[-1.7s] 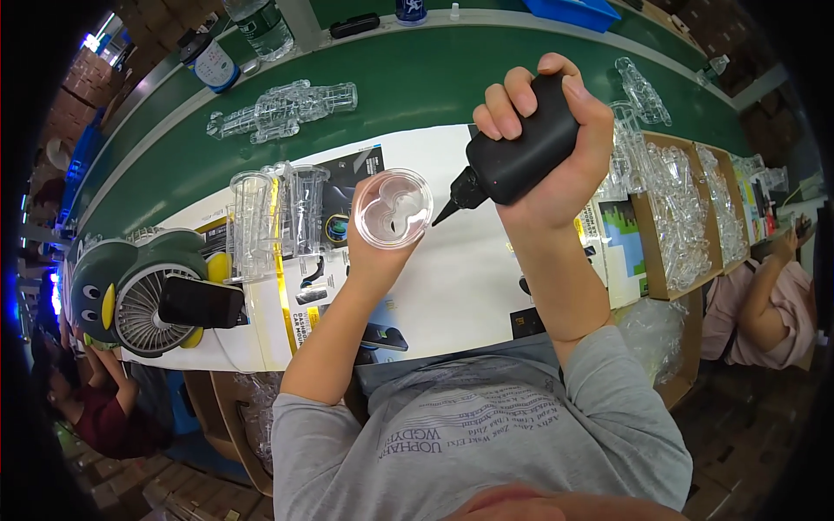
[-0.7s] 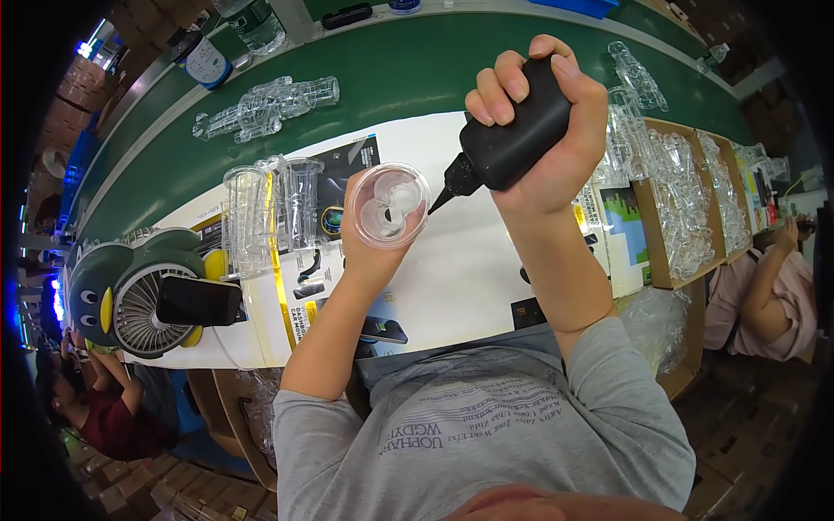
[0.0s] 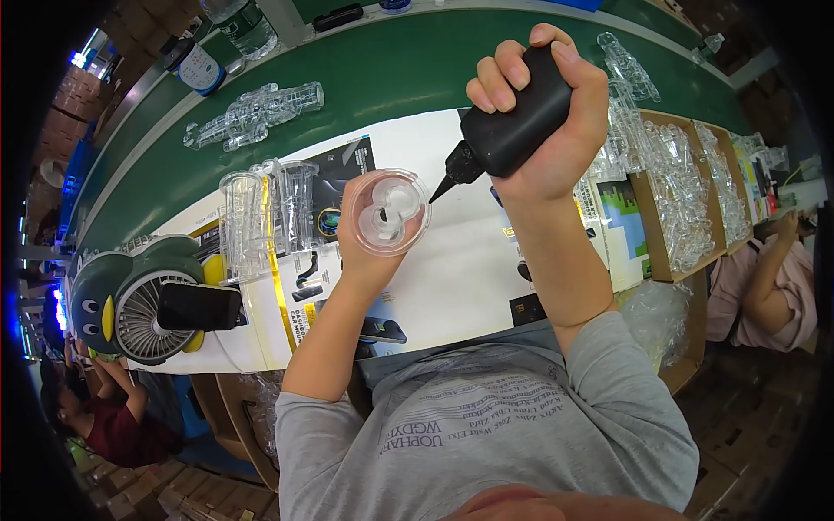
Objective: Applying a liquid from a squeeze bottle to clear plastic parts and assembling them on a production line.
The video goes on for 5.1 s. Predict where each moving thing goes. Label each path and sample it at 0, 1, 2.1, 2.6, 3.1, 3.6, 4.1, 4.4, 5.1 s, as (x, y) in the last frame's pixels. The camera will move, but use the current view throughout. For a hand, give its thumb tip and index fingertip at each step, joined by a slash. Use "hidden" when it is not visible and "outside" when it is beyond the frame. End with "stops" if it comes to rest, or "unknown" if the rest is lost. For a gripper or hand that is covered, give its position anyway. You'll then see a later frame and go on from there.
black squeeze bottle: (513, 119) hidden (532, 121) (535, 122) (544, 128) (540, 143) (535, 164) (527, 168) (519, 177)
clear plastic leg piece with round rim: (390, 212) (387, 195) (389, 190) (395, 203) (402, 230) (404, 265) (415, 293) (423, 298) (429, 301)
left hand: (421, 215)/(389, 174) (419, 218)/(374, 169) (377, 199)/(368, 159) (377, 200)/(382, 166) (390, 220)/(405, 196) (396, 245)/(412, 231) (402, 263)/(433, 262) (410, 269)/(440, 267) (421, 276)/(449, 260)

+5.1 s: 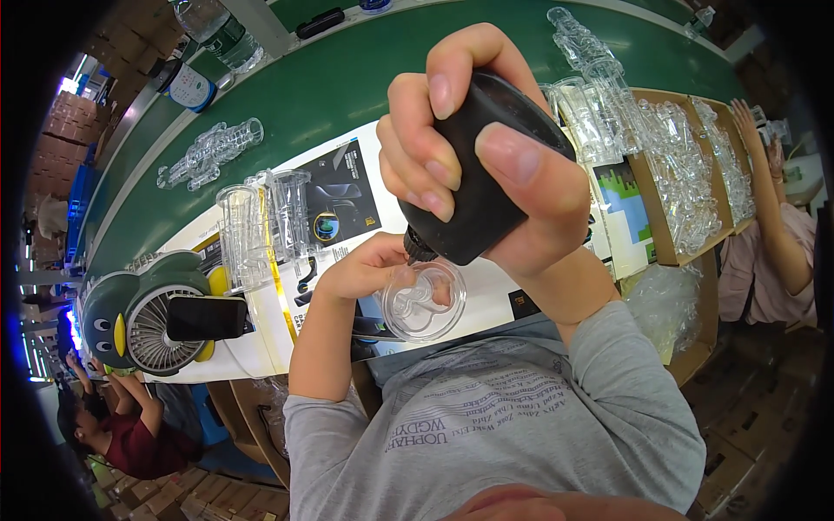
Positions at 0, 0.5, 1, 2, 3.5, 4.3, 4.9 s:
black squeeze bottle: (480, 172) (488, 163) (492, 144) (385, 127) (388, 137) stops
clear plastic leg piece with round rim: (424, 300) (413, 299) (411, 292) (377, 267) (581, 23) (557, 25) (395, 261)
clear plastic figure body with arms: (584, 46) (584, 46) (584, 46) (584, 46) (558, 30) (506, 15) (318, 174)
left hand: (413, 275)/(442, 256) (397, 278)/(433, 265) (395, 272)/(427, 267) (360, 247)/(390, 229) (298, 173)/(312, 140) (345, 184)/(365, 164) (305, 166)/(359, 146)
right hand: (492, 153)/(439, 94) (524, 129)/(457, 78) (581, 82)/(507, 38) (387, 166)/(351, 169) (541, 18)/(545, 29) (530, 25)/(526, 27) (422, 240)/(389, 220)

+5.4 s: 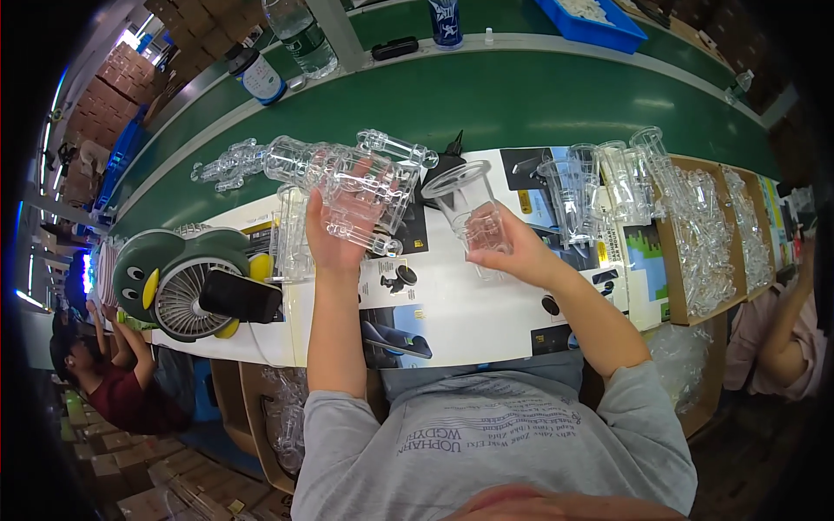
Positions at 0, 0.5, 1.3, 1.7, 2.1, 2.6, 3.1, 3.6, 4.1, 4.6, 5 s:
clear plastic leg piece with round rim: (472, 215) (454, 248) (454, 247) (467, 232) (476, 231) (482, 231) (483, 231) (491, 239) (499, 239) (494, 244) (513, 207)
clear plastic figure body with arms: (349, 182) (355, 189) (360, 191) (367, 194) (370, 195) (375, 197) (383, 203) (382, 214) (391, 212) (391, 216) (384, 188)
left hand: (310, 187)/(333, 156) (312, 195)/(339, 154) (320, 200)/(345, 155) (340, 204)/(347, 158) (344, 204)/(356, 165) (348, 206)/(360, 168) (366, 220)/(360, 168) (375, 235)/(360, 171) (378, 231)/(371, 172) (378, 234)/(373, 172) (356, 199)/(385, 161)
right hand: (471, 254)/(469, 225) (464, 264)/(460, 263) (464, 266)/(460, 262) (467, 255)/(465, 237) (464, 256)/(466, 223) (466, 258)/(467, 225) (469, 266)/(468, 220) (477, 263)/(473, 227) (482, 263)/(478, 228) (485, 269)/(478, 232) (505, 206)/(507, 156)

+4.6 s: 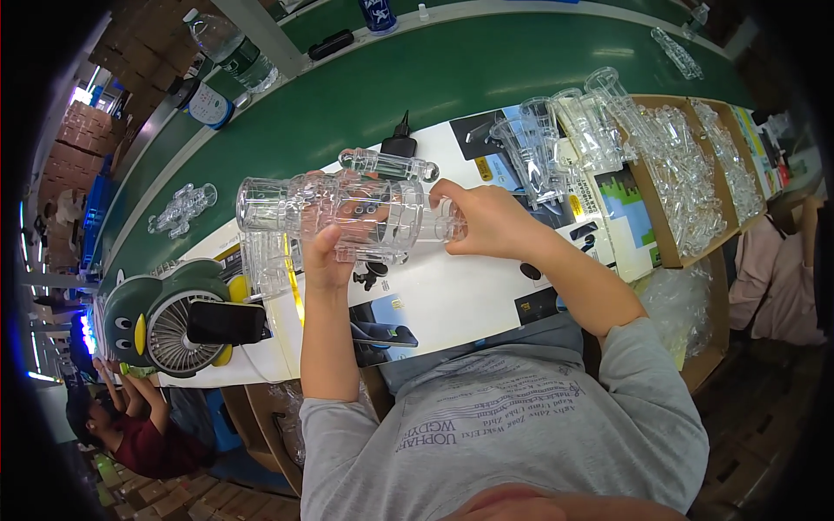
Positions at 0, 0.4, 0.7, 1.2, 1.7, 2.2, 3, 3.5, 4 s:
black squeeze bottle: (397, 148) (397, 148) (397, 148) (397, 148) (397, 148) (397, 148) (447, 107) (483, 143) (475, 158)
clear plastic leg piece with round rim: (437, 220) (413, 171) (438, 51) (455, 61) (399, 68) stops
clear plastic figure body with arms: (339, 212) (326, 185) (337, 73) (386, 74) (345, 78) stops
clear plastic leg piece with round rim: (520, 156) (520, 156) (520, 156) (520, 156) (521, 155) (423, 236) (397, 219) (357, 185) (360, 188)
left hand: (334, 232)/(322, 172) (307, 202)/(332, 158) (325, 187)/(338, 149) (333, 189)/(341, 152) (343, 190)/(353, 156) (433, 235)/(427, 178) (417, 250)/(413, 198) (381, 189)/(352, 164) (383, 191)/(358, 166)
right hand: (456, 245)/(442, 209) (460, 177)/(450, 125) (476, 69)/(464, 30) (481, 74)/(476, 48) (497, 124)/(501, 108) (384, 151)/(376, 132) (435, 140)/(427, 101) (489, 135)/(489, 102) (480, 147)/(482, 115)

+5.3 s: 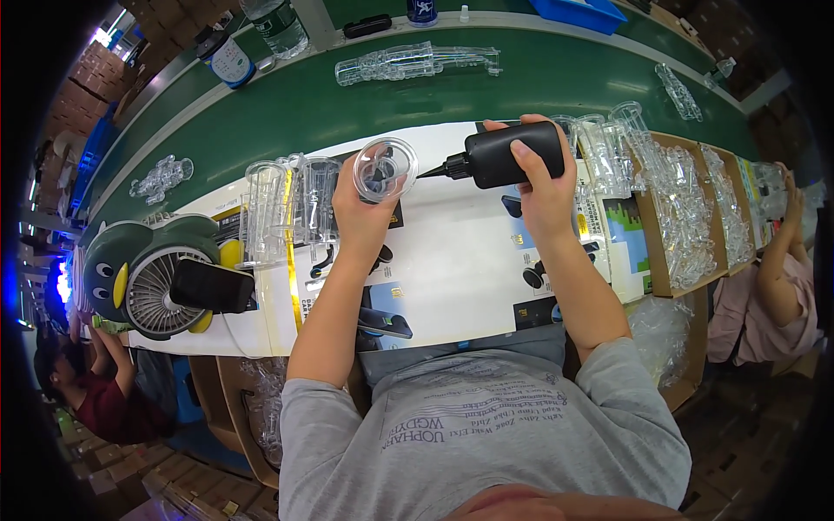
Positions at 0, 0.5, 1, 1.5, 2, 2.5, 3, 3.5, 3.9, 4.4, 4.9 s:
black squeeze bottle: (508, 155) (512, 152) (517, 154) (519, 153) (515, 154) (511, 154) (519, 152) (524, 152) (524, 153) (526, 156) (521, 161)
clear plastic leg piece with round rim: (384, 171) (386, 173) (393, 174) (392, 166) (389, 162) (387, 173) (389, 175) (389, 188) (388, 203) (390, 220) (392, 236)
left hand: (401, 180)/(382, 150) (400, 181)/(383, 150) (401, 184)/(386, 151) (398, 180)/(379, 146) (379, 176)/(370, 143) (374, 175)/(371, 143) (378, 177)/(376, 148) (378, 180)/(384, 161) (379, 191)/(392, 172) (387, 213)/(398, 191) (392, 220)/(407, 213)
right hand: (516, 145)/(521, 118) (520, 142)/(524, 116) (523, 147)/(533, 117) (526, 147)/(538, 118) (522, 149)/(530, 119) (519, 145)/(522, 114) (528, 143)/(532, 113) (534, 144)/(534, 114) (539, 144)/(536, 114) (540, 146)/(538, 116) (534, 154)/(529, 118)

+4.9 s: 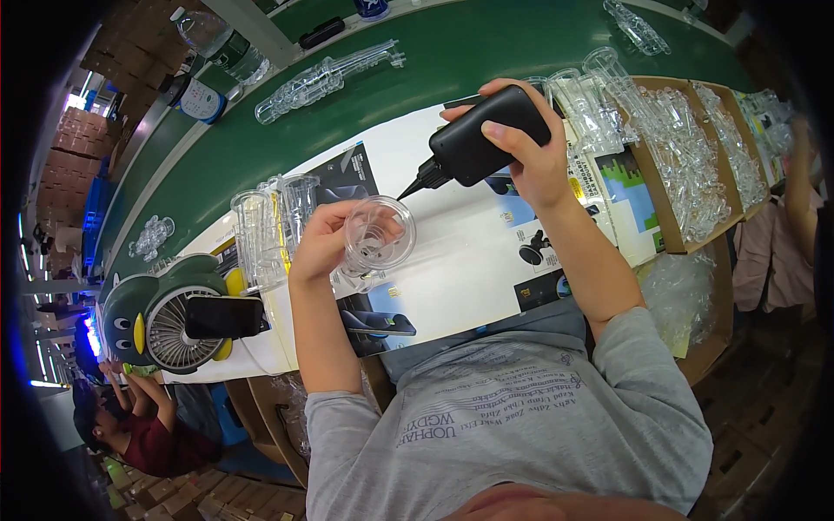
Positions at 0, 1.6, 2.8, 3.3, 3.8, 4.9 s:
black squeeze bottle: (485, 138) (477, 154) (477, 131) (477, 132) (476, 132) (448, 111)
clear plastic leg piece with round rim: (374, 240) (392, 261) (383, 242) stops
left hand: (369, 225)/(386, 213) (390, 241)/(412, 239) (376, 218)/(400, 213) stops
right hand: (492, 128)/(482, 90) (482, 148)/(469, 105) (487, 112)/(473, 85) (483, 112)/(473, 87) (484, 113)/(472, 87) (471, 109)/(461, 112)

